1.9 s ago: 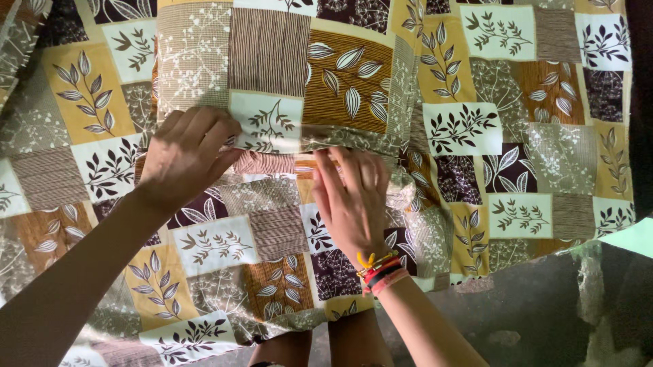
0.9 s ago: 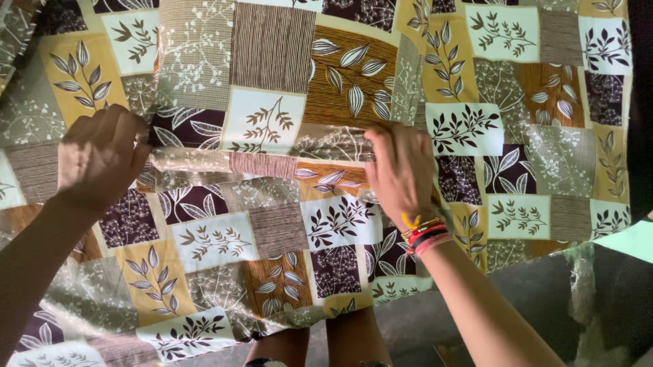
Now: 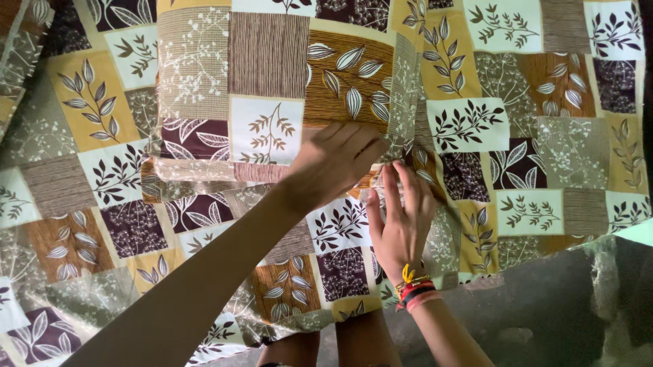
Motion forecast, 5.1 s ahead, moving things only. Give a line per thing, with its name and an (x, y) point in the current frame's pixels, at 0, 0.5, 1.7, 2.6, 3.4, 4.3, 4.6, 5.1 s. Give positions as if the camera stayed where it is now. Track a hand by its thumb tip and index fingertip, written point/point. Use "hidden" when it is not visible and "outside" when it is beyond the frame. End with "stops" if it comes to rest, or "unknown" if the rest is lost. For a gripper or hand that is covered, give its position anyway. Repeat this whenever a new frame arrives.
pillow in leaf-patterned patchwork pillowcase: (286, 82) (283, 86) (322, 21) outside outside outside outside outside
left hand: (367, 160)/(380, 145) (376, 166)/(389, 151) (277, 20)/outside (284, 10)/outside (276, 2)/outside outside outside outside
right hand: (374, 194)/(387, 170) (374, 183)/(383, 174) (243, 3)/outside outside unknown

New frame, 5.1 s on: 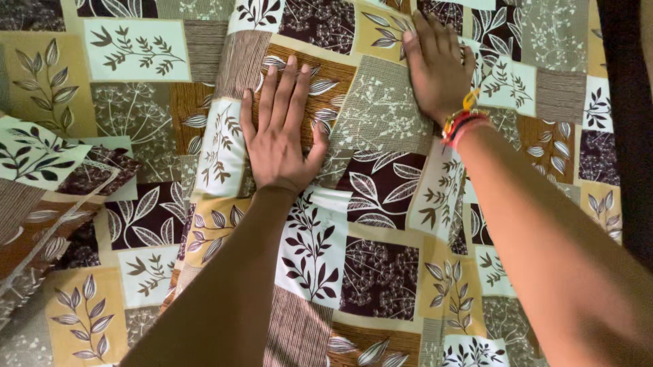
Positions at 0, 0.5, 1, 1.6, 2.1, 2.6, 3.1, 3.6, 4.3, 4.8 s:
pillow in leaf-patterned patchwork pillowcase: (337, 204) (337, 208) (340, 219) (349, 201) (337, 239) (334, 230) (328, 251) (324, 245) (315, 233) (314, 240)
left hand: (316, 128)/(302, 69) (325, 124)/(295, 76) (320, 130)/(301, 75) (333, 114)/(307, 72) (251, 224)/(233, 181) (265, 245)/(240, 201) (200, 336)/(177, 288) (198, 313)/(178, 271) (196, 309)/(175, 270) (191, 310)/(170, 270)
right hand: (412, 38)/(423, 12) (285, 118)/(302, 63) (340, 114)/(374, 66) (425, 124)/(465, 99) (375, 275)/(413, 235) (362, 274)/(404, 245) (390, 364)/(428, 338) (292, 353)/(339, 325) (340, 356)/(372, 319) (259, 352)/(302, 315)

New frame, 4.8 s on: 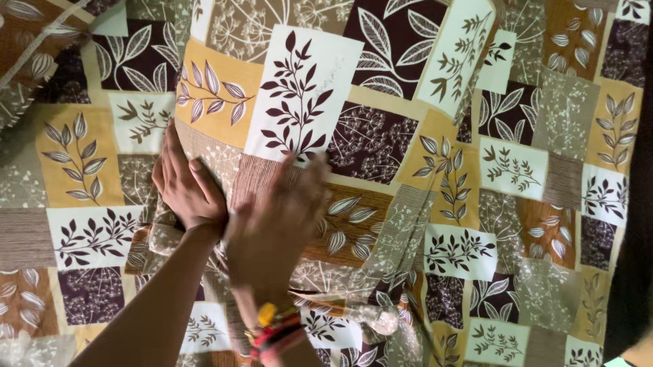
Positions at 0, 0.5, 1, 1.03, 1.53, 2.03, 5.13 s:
pillow in leaf-patterned patchwork pillowcase: (321, 92) (320, 102) (330, 99) (330, 107) (329, 99) (338, 90) (321, 72)
left hand: (193, 160)/(170, 125) (190, 166)/(169, 129) (301, 78)/(275, 21) (301, 81)/(275, 23) (301, 90)/(270, 38) (296, 94)/(275, 36) (285, 78)/(261, 18)
right hand: (263, 195)/(306, 160) (377, 128)/(415, 96) (384, 129)/(418, 96) (386, 129)/(419, 96) (255, 30)/outside outside outside

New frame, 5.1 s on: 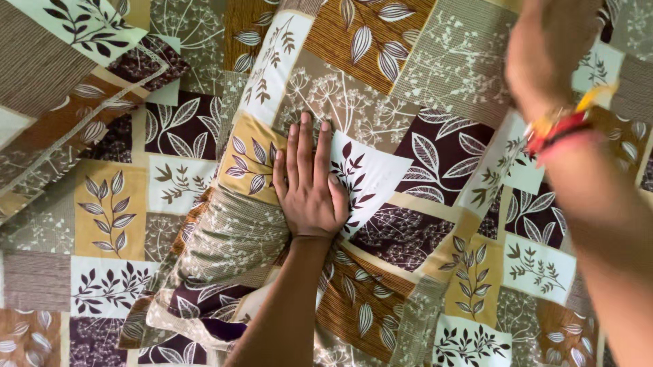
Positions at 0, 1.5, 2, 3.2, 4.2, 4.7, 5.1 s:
pillow in leaf-patterned patchwork pillowcase: (362, 168) (350, 202) (345, 216) (379, 312) (383, 244) (389, 229) (377, 244)
left hand: (331, 173)/(321, 123) (243, 229)/(208, 175) (259, 263)/(255, 211) (271, 244)/(318, 220) (336, 256)/(328, 207) (350, 256)/(346, 206) (305, 308)/(297, 263)
right hand: outside (411, 254)/(446, 225) (285, 283)/(311, 247) outside (361, 270)/(408, 228) (439, 225)/(482, 190) (384, 303)/(448, 270)

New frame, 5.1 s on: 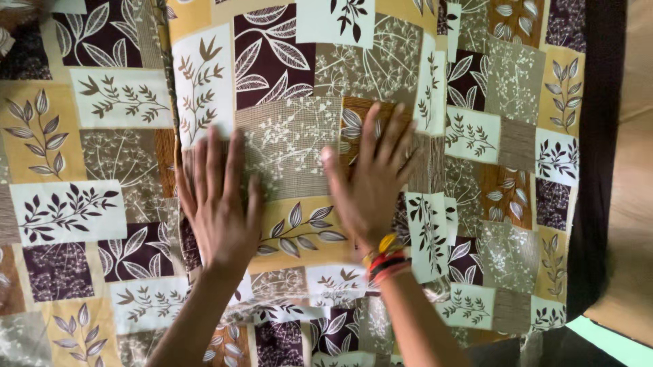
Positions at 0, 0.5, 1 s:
pillow in leaf-patterned patchwork pillowcase: (306, 92) (304, 112) (305, 92)
left hand: (253, 182)/(233, 139) (225, 215)/(202, 183) (222, 211)/(202, 170)
right hand: (327, 150)/(378, 106) (219, 218)/(240, 162) (328, 62)/(364, 8)

